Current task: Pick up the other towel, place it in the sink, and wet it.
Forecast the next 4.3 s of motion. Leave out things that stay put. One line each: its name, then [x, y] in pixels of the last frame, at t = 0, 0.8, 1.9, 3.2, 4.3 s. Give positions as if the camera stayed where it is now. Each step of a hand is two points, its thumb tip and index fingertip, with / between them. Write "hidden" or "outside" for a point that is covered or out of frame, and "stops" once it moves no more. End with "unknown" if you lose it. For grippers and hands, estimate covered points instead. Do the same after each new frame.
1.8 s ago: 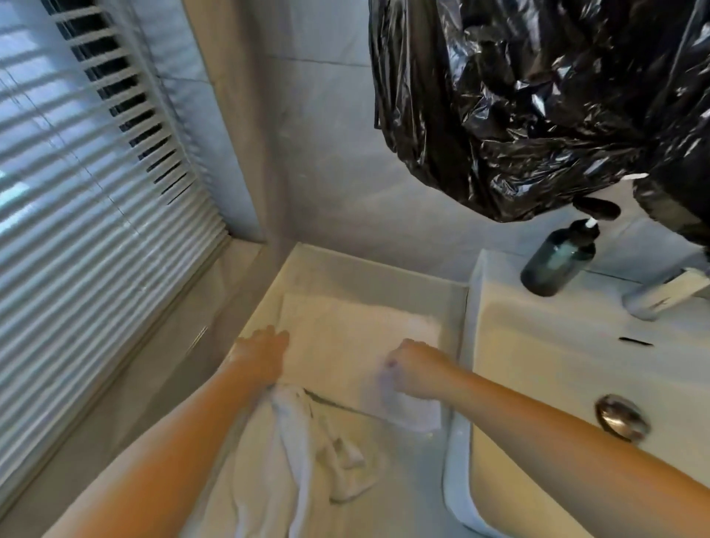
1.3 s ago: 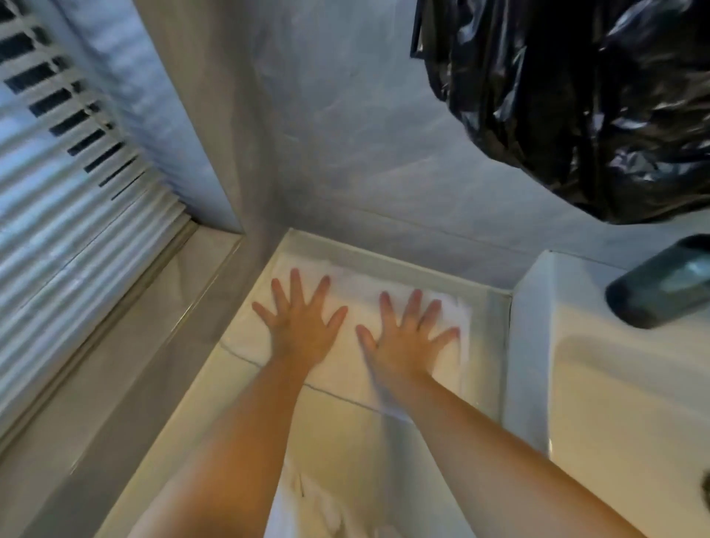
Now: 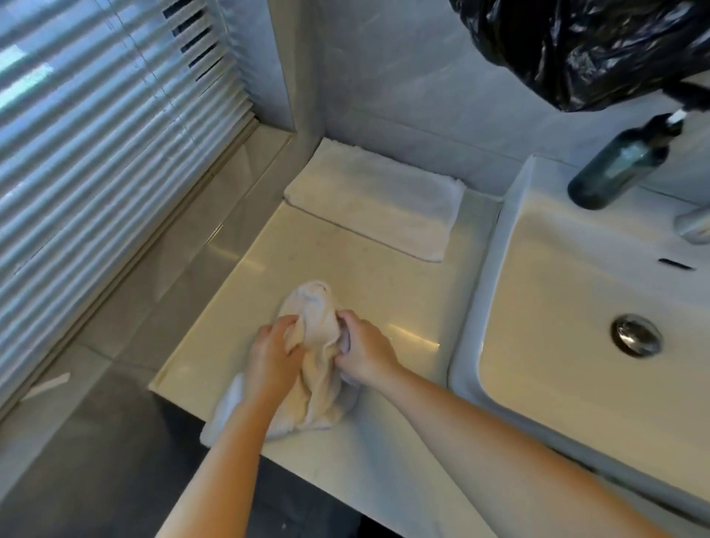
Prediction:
crumpled white towel: [305, 366] [636, 366] [645, 366] [672, 369] [699, 345]
left hand: [299, 344]/[294, 320] outside [623, 325]/[610, 299] [679, 314]/[656, 316] [685, 316]/[683, 281]
right hand: [333, 356]/[332, 316] outside outside outside/[700, 307] outside

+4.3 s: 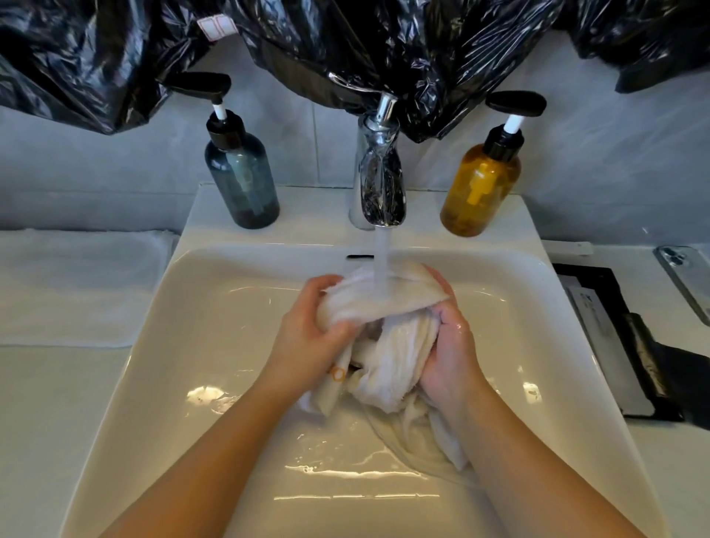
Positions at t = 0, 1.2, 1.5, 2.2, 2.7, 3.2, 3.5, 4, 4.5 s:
crumpled white towel: [386, 344] [375, 356] [378, 354] [379, 352] [377, 355] [364, 336] [365, 377] [369, 350] [363, 321]
left hand: [357, 318]/[346, 280] [339, 314]/[325, 295] [358, 277]/[353, 279] [369, 280]/[370, 303] [381, 311]/[374, 285] [305, 246]/[314, 260] [375, 274]/[372, 283] [364, 301]/[361, 272] [322, 264]/[340, 240]
right hand: [418, 290]/[410, 266] [392, 280]/[389, 297] [383, 273]/[365, 280] [397, 272]/[383, 291] [383, 283]/[362, 307] [384, 313]/[378, 291] [371, 268]/[355, 281] [355, 306]/[377, 258] [398, 277]/[379, 263]

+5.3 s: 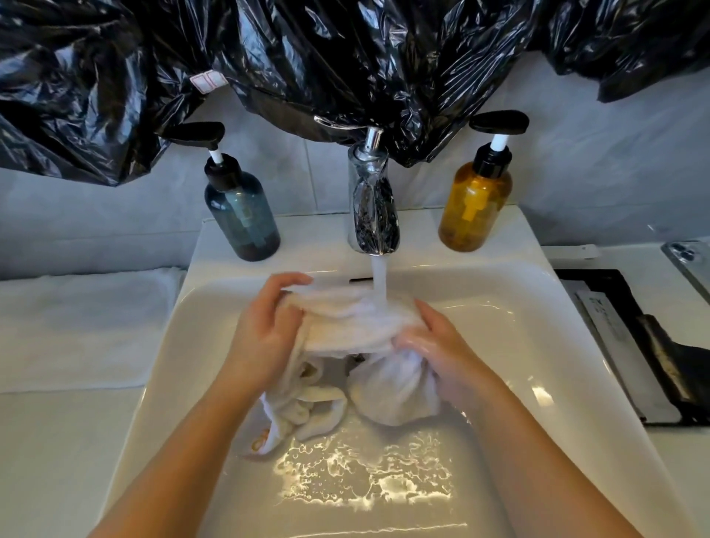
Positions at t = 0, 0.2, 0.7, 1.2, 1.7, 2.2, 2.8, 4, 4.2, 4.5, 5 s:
crumpled white towel: [349, 349] [376, 374] [354, 345] [364, 353] [372, 359] [369, 348] [385, 324] [399, 361] [383, 432] [412, 434] [394, 424]
left hand: [296, 300]/[314, 280] [388, 346]/[385, 280] [323, 316]/[339, 293] [356, 320]/[369, 304] [393, 360]/[368, 311] [388, 367]/[376, 317] [372, 331]/[364, 287] [276, 373]/[281, 363] [280, 485]/[251, 504] [337, 488]/[343, 409] [315, 445]/[319, 389]
right hand: [382, 344]/[375, 307] [377, 319]/[371, 290] [404, 289]/[386, 283] [396, 299]/[377, 314] [435, 301]/[431, 310] [372, 347]/[381, 318] [378, 331]/[396, 299] [481, 448]/[448, 412] [435, 477]/[434, 417] [402, 231]/[398, 168] [407, 194]/[393, 151]

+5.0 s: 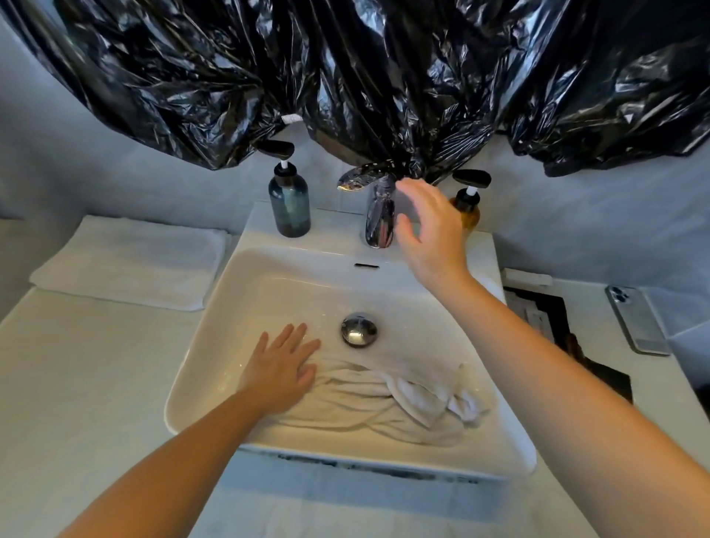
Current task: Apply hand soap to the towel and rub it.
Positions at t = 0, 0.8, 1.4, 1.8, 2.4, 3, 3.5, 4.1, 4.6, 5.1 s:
amber soap pump bottle: [466, 211] [437, 328] [349, 354] [364, 354] [404, 360] [512, 379] [551, 380] [443, 384] [452, 305] [451, 223]
left hand: [313, 363]/[319, 336] [309, 358]/[314, 341] [340, 274]/[361, 292] [354, 274]/[377, 298] [391, 271]/[411, 293] [502, 293]/[514, 316] [539, 289]/[546, 314] [413, 301]/[437, 319] [350, 354]/[353, 352] [386, 380]/[382, 345]
right hand: [401, 214]/[399, 185] [406, 330]/[444, 304] [332, 371]/[356, 319] [348, 371]/[368, 320] [385, 377]/[401, 326] [483, 391]/[501, 340] [521, 397]/[537, 343] [427, 395]/[433, 349] [428, 327]/[448, 280] [429, 227]/[458, 204]

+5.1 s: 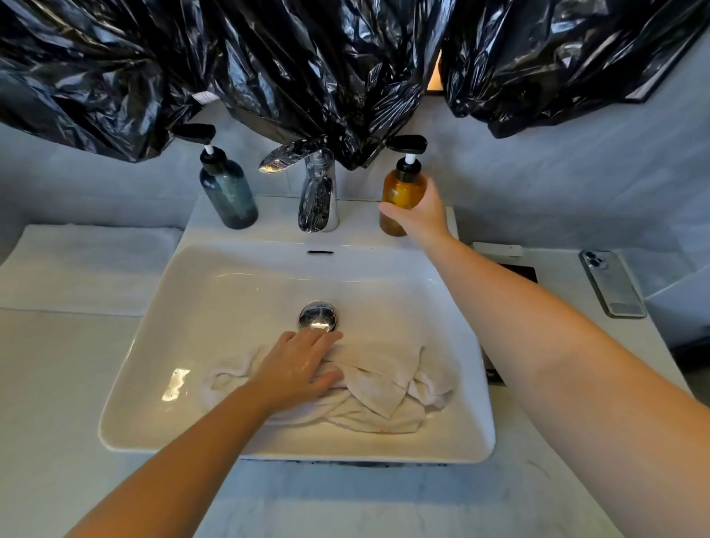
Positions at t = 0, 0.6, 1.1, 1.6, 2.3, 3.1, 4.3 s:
crumpled white towel: [344, 388] [342, 390] [322, 393] [345, 398] [333, 375] [334, 379] [338, 284]
left hand: [340, 370]/[340, 334] [341, 342]/[348, 338] [338, 315]/[339, 340] [346, 392]/[324, 373] [295, 385]/[301, 344] [350, 310]/[351, 333] [324, 286]/[326, 270]
right hand: [379, 205]/[411, 178] [385, 352]/[378, 351] [362, 322]/[355, 335] [361, 369]/[389, 374] [353, 375]/[366, 356] [345, 295]/[333, 320] [337, 230]/[339, 233]

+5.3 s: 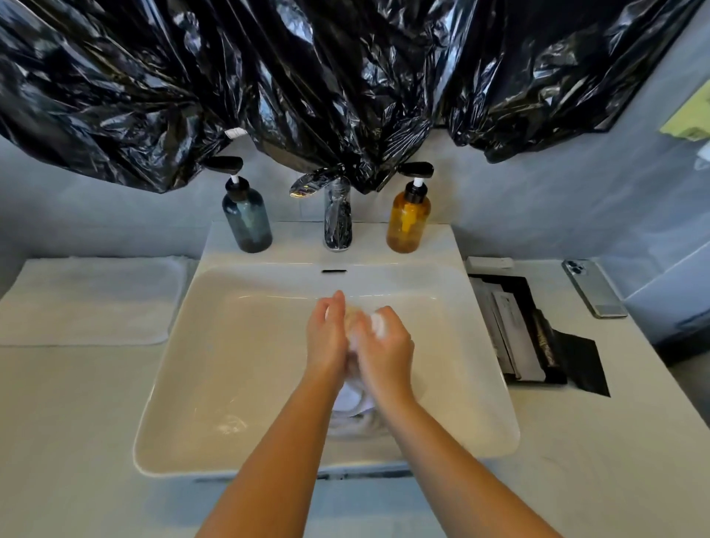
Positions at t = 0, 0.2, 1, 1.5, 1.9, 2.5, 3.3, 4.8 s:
crumpled white towel: [355, 383] [372, 376] [359, 360] [366, 393] [368, 393] [364, 342] [354, 358] [340, 341]
left hand: [339, 295]/[348, 319] [360, 313]/[372, 333] [337, 297]/[345, 305] [360, 314]/[359, 337] [357, 300]/[356, 325] [331, 315]/[337, 308] [336, 300]/[334, 319] [324, 336]/[323, 335]
right hand: [363, 313]/[368, 331] [393, 285]/[388, 301] [379, 307]/[373, 308] [363, 300]/[365, 313] [359, 303]/[364, 314] [377, 344]/[371, 300] [356, 303]/[355, 318] [337, 291]/[331, 305]

